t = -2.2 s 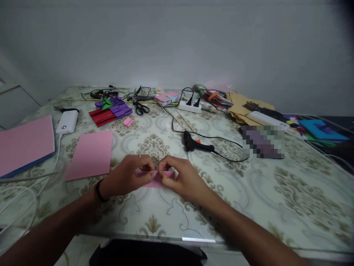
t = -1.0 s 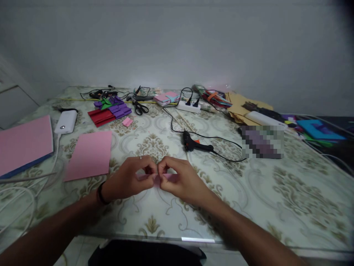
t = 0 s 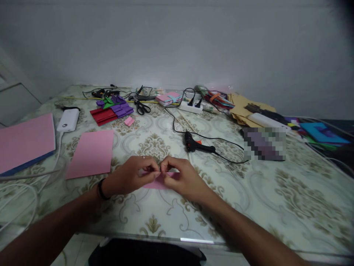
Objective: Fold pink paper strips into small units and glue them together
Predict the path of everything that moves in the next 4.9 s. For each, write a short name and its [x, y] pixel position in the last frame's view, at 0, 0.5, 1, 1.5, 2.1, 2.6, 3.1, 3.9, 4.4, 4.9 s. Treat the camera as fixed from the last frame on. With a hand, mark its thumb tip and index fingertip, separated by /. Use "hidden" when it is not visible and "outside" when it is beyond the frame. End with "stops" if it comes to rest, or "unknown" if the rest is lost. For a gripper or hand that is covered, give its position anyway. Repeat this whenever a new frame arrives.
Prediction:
small pink paper sheet: [158, 182] [150, 164] [158, 160] [161, 161] [159, 160] [159, 158] [159, 158] [157, 162] stops
left hand: [157, 173]/[157, 176] [144, 154]/[141, 159] [147, 151]/[146, 153] [160, 176]/[159, 159] [157, 176]/[158, 165] [156, 171]/[156, 163] [155, 172]/[156, 163] [147, 163]/[154, 149] [150, 157]/[148, 157] [150, 159]/[151, 161]
right hand: [166, 177]/[164, 177] [175, 162]/[175, 163] [161, 168]/[162, 168] [161, 166]/[161, 165] [156, 171]/[161, 167] [157, 168]/[159, 157] [158, 169]/[157, 158] [164, 167]/[157, 155] [167, 160]/[164, 158] [166, 161]/[163, 162]

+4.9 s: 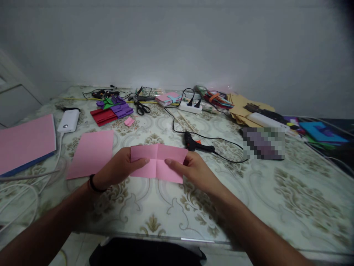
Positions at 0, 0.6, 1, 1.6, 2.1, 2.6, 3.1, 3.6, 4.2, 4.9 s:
small pink paper sheet: [158, 162] [161, 167] [157, 168] [156, 174] [154, 165] [155, 172] [165, 163] [159, 174] [146, 160] [150, 164]
left hand: [150, 159]/[151, 161] [136, 158]/[160, 158] [149, 163]/[153, 162] [153, 171]/[155, 173] [144, 162]/[146, 165] [149, 167]/[151, 171] [135, 157]/[138, 159] [158, 172]/[158, 175] [144, 154]/[142, 159] [149, 154]/[147, 161]
right hand: [166, 160]/[162, 161] [189, 158]/[167, 159] [164, 163]/[161, 162] [160, 173]/[159, 174] [173, 169]/[170, 170] [161, 171]/[160, 172] [175, 162]/[174, 164] [163, 173]/[163, 176] [178, 159]/[177, 158] [163, 169]/[157, 154]

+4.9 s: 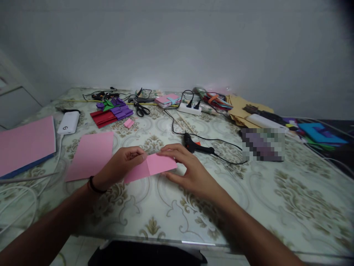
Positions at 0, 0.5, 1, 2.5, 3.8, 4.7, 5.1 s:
small pink paper sheet: [150, 166] [153, 172] [155, 167] [157, 172] [156, 167] stops
left hand: [149, 156]/[147, 163] [151, 163]/[151, 169] [147, 158]/[151, 151] [148, 170]/[159, 168] [151, 166]/[155, 161] stops
right hand: [162, 171]/[157, 156] [167, 170]/[157, 161] [168, 158]/[165, 161] [171, 165]/[162, 166] [166, 166]/[159, 161] [163, 167]/[158, 159] [161, 170]/[159, 155]

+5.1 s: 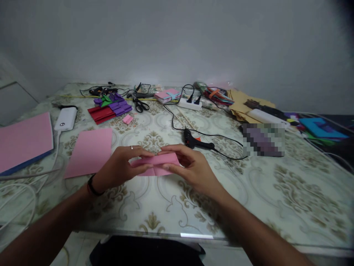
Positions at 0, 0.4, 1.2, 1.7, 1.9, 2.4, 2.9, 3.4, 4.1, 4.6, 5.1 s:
small pink paper sheet: [155, 164] [156, 163] [159, 165] [158, 181] [157, 183] [157, 192] [156, 184] [158, 183] [159, 179] [159, 170] [158, 170]
left hand: [148, 164]/[154, 157] [148, 164]/[153, 157] [153, 165]/[159, 156] [157, 172]/[156, 175] [156, 176]/[155, 178] [157, 181]/[154, 184] [154, 172]/[148, 177] [153, 174]/[149, 177] [153, 176]/[156, 165] [154, 168]/[154, 169] [154, 167]/[155, 169]
right hand: [161, 166]/[159, 151] [163, 164]/[161, 152] [163, 159]/[167, 167] [161, 174]/[164, 179] [160, 177]/[163, 182] [156, 184]/[165, 187] [155, 175]/[164, 180] [157, 175]/[162, 180] [160, 173]/[161, 177] [162, 171]/[161, 171] [160, 173]/[160, 173]

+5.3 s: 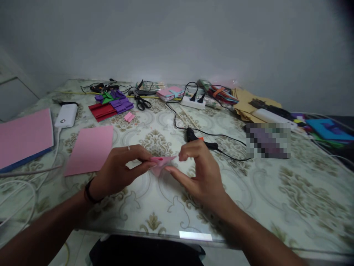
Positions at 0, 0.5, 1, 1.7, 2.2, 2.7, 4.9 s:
small pink paper sheet: [160, 163] [161, 165] [163, 166] [160, 169] [158, 160] [153, 146] [165, 180]
left hand: [154, 164]/[154, 164] [157, 167]/[158, 165] [157, 167]/[159, 167] [163, 175]/[163, 167] [158, 165]/[156, 154] [143, 145]/[136, 139] [167, 183]/[172, 172]
right hand: [166, 166]/[175, 163] [161, 173]/[164, 171] [162, 173]/[164, 168] [164, 174]/[170, 167] [163, 170]/[159, 158] [174, 157]/[171, 151] [171, 163]/[180, 167]

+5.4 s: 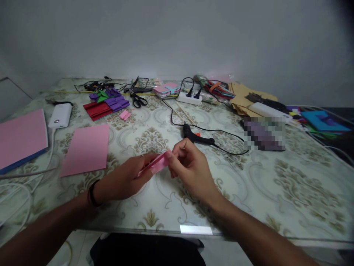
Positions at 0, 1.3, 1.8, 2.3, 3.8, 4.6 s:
small pink paper sheet: [158, 163] [159, 158] [162, 159] [155, 161] [141, 149] [159, 158]
left hand: [156, 170]/[166, 167] [152, 169]/[165, 157] [156, 170]/[172, 149] [157, 170]/[154, 180] [150, 150]/[152, 144] [156, 170]/[155, 171]
right hand: [163, 152]/[174, 156] [149, 171]/[159, 164] [155, 162]/[163, 156] [154, 164]/[163, 161] [148, 177]/[151, 137] [162, 160]/[168, 165]

